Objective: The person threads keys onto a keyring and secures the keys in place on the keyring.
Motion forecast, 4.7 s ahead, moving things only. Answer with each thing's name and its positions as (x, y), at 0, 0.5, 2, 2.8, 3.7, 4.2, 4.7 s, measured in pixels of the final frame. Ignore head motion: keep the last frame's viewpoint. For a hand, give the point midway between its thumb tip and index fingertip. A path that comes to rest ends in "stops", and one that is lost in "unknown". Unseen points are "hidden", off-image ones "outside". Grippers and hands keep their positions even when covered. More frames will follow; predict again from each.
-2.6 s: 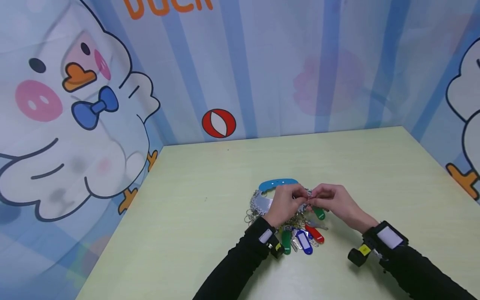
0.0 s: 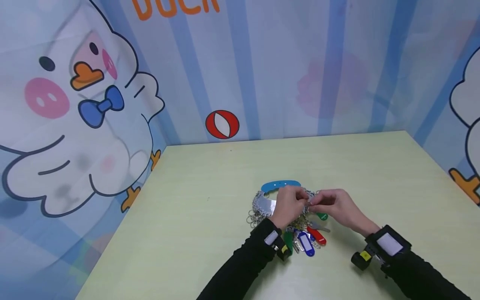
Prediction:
left hand: (302, 195) (302, 195) (306, 196) (306, 196) (306, 196) (306, 197) (282, 185)
right hand: (304, 203) (305, 203) (315, 191) (317, 190) (317, 190) (316, 190) (314, 208)

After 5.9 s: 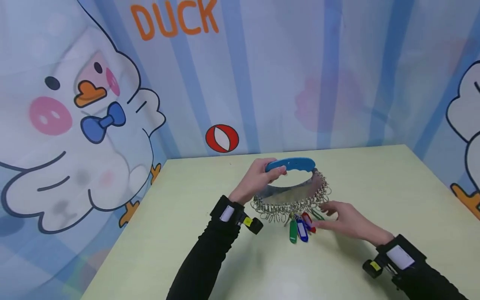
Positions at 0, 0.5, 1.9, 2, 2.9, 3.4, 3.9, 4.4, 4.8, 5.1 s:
metal key organizer ring with blue handle and tagged keys: (291, 195) (281, 174) stops
left hand: (281, 170) (269, 150) stops
right hand: (309, 212) (293, 195) (288, 201) (288, 201) (289, 198) (287, 203) (283, 204) (281, 203) (278, 203) (279, 207)

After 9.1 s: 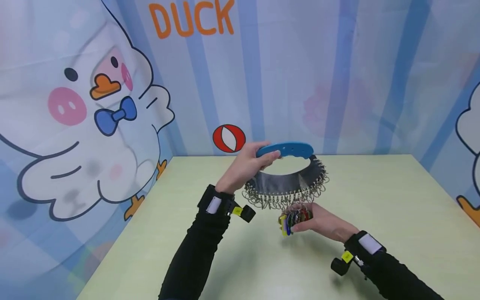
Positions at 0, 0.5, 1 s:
metal key organizer ring with blue handle and tagged keys: (286, 182) (281, 199) (274, 212)
left hand: (272, 158) (262, 171) (253, 189)
right hand: (284, 214) (293, 221) (297, 222)

